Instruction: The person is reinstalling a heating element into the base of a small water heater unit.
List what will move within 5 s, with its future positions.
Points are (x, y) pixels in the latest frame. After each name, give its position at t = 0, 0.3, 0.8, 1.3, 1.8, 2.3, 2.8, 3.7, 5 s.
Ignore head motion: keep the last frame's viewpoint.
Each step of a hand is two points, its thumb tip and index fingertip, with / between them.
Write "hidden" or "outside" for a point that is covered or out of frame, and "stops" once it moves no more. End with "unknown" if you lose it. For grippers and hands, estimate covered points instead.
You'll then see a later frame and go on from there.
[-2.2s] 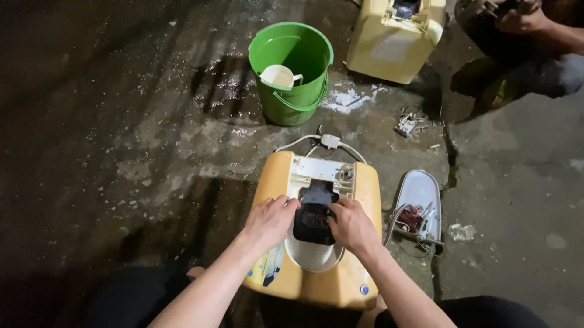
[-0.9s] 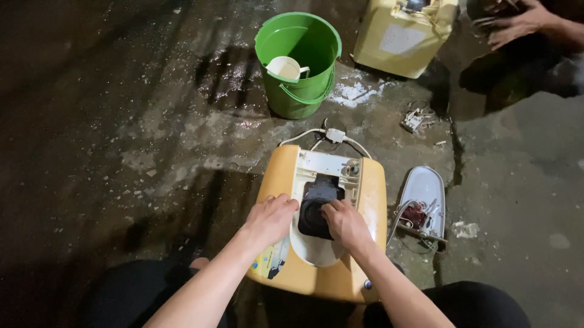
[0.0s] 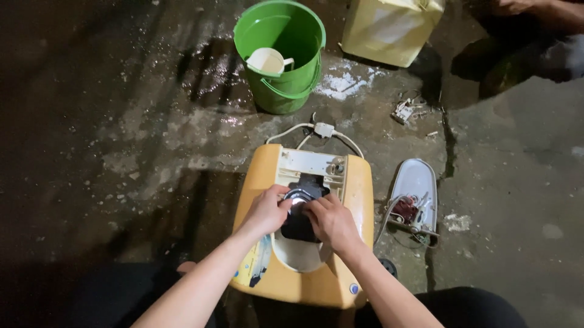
left hand: (292, 202)/(288, 193) (288, 198)/(287, 189) (286, 195)/(287, 188) (288, 195)/(292, 185) (288, 197)/(295, 186) (290, 194)/(297, 184) (291, 194)/(294, 188) (290, 191)/(295, 187) (290, 187)/(294, 181)
right hand: (307, 213)/(309, 209) (312, 202)/(319, 196) (320, 201)/(319, 203) (319, 210)/(319, 204) (320, 210)/(317, 203) (318, 208)/(318, 194) (317, 209)/(318, 197) (318, 206)/(317, 191) (314, 215)/(322, 188)

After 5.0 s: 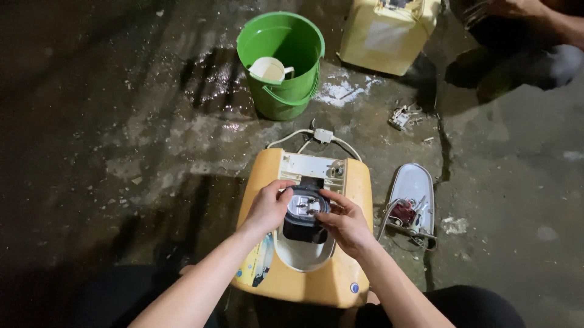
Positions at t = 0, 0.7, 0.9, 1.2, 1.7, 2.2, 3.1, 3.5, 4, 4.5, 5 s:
heating element with black oval gasket: (305, 206) (308, 203) (308, 204) (310, 201) (309, 201) (311, 204) (311, 209) (309, 212) (312, 215) (317, 202) (319, 200)
left hand: (291, 189)/(295, 184) (301, 204)/(301, 178) (300, 207)/(302, 181) (303, 209)/(302, 178) (303, 211)/(301, 178) (306, 205)/(303, 183) (301, 195)/(301, 192) (302, 194)/(301, 195) (306, 195)/(304, 202) (310, 192)/(307, 202) (307, 201)/(306, 203)
right hand: (315, 216)/(322, 189) (325, 211)/(328, 189) (324, 212)/(327, 190) (323, 213)/(327, 190) (321, 215)/(327, 187) (328, 202)/(330, 189) (327, 194)/(324, 200) (322, 197)/(320, 205) (325, 193)/(322, 204) (332, 186)/(327, 196) (337, 185)/(331, 195)

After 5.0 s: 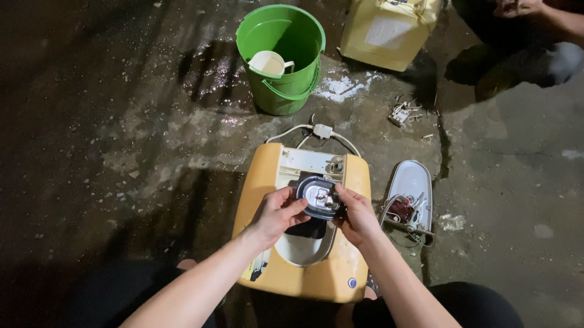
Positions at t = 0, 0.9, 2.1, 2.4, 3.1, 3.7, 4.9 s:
heating element with black oval gasket: (319, 198) (317, 200) (311, 203) (311, 203) (303, 213) (299, 212) (298, 211)
left hand: (307, 198)/(306, 201) (305, 195)/(305, 200) (301, 193)/(300, 197) (302, 194)/(301, 197) (298, 207)/(291, 204) (292, 216)/(292, 199) (297, 218)/(285, 204)
right hand: (337, 183)/(331, 193) (336, 191)/(332, 190) (323, 213)/(323, 196) (325, 214)/(324, 188) (329, 226)/(327, 204) (315, 227)/(306, 207) (308, 217)/(303, 211)

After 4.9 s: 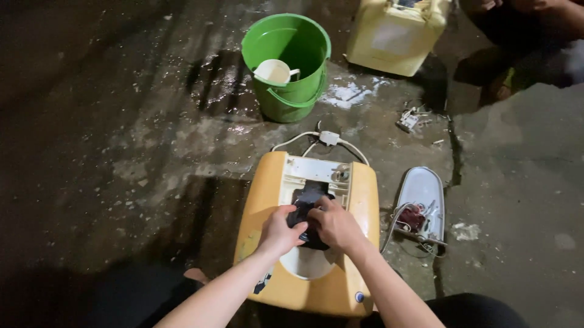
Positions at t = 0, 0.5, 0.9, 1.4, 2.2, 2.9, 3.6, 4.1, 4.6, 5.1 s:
left hand: (306, 224)/(293, 210) (300, 222)/(291, 210) (296, 222)/(290, 211) (294, 221)/(293, 208) (301, 233)/(290, 215) (302, 244)/(293, 211) (300, 218)/(295, 224) (299, 220)/(298, 224) (296, 220)/(296, 226) (301, 223)/(298, 227)
right hand: (316, 223)/(311, 217) (316, 220)/(310, 215) (316, 222)/(309, 221) (316, 221)/(309, 216) (314, 221)/(309, 215) (311, 220)/(310, 215) (329, 201)/(327, 192) (325, 239)/(324, 219) (322, 230)/(323, 221) (325, 237)/(327, 227)

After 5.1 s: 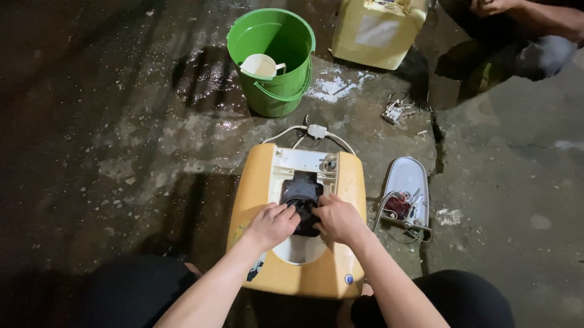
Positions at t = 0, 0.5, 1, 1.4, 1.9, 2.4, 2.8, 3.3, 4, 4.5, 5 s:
left hand: (296, 214)/(294, 218) (296, 212)/(294, 215) (289, 208)/(298, 210) (291, 216)/(301, 215) (293, 215)/(297, 215) (281, 219)/(287, 212) (295, 216)/(284, 207) (295, 216)/(286, 202) stops
right hand: (320, 227)/(321, 218) (316, 227)/(321, 218) (316, 215)/(310, 203) (315, 211)/(311, 206) (316, 209)/(310, 209) (315, 205)/(307, 203) (314, 209)/(309, 209) (316, 228)/(313, 218) (309, 228)/(307, 221) stops

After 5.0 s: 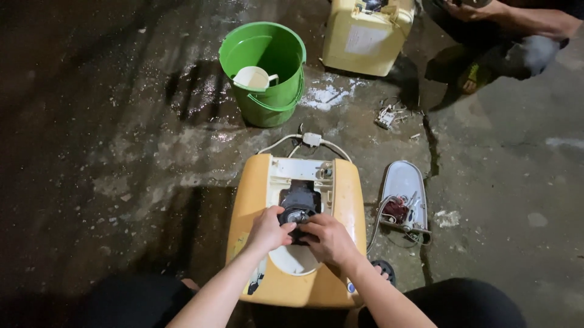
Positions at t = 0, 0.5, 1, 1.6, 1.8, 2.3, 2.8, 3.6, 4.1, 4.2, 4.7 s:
left hand: (293, 227)/(282, 213) (293, 225)/(281, 211) (296, 224)/(284, 209) (295, 227)/(284, 210) (294, 228)/(284, 211) (291, 227)/(282, 212) (288, 221)/(279, 208) (298, 236)/(291, 219) (293, 237)/(294, 228) (295, 239)/(296, 225) (293, 228)/(299, 224)
right hand: (303, 240)/(304, 231) (304, 225)/(307, 205) (312, 213)/(309, 204) (306, 218)/(303, 214) (304, 219)/(303, 214) (304, 218)/(306, 213) (302, 217)/(304, 212) (305, 222)/(304, 217) stops

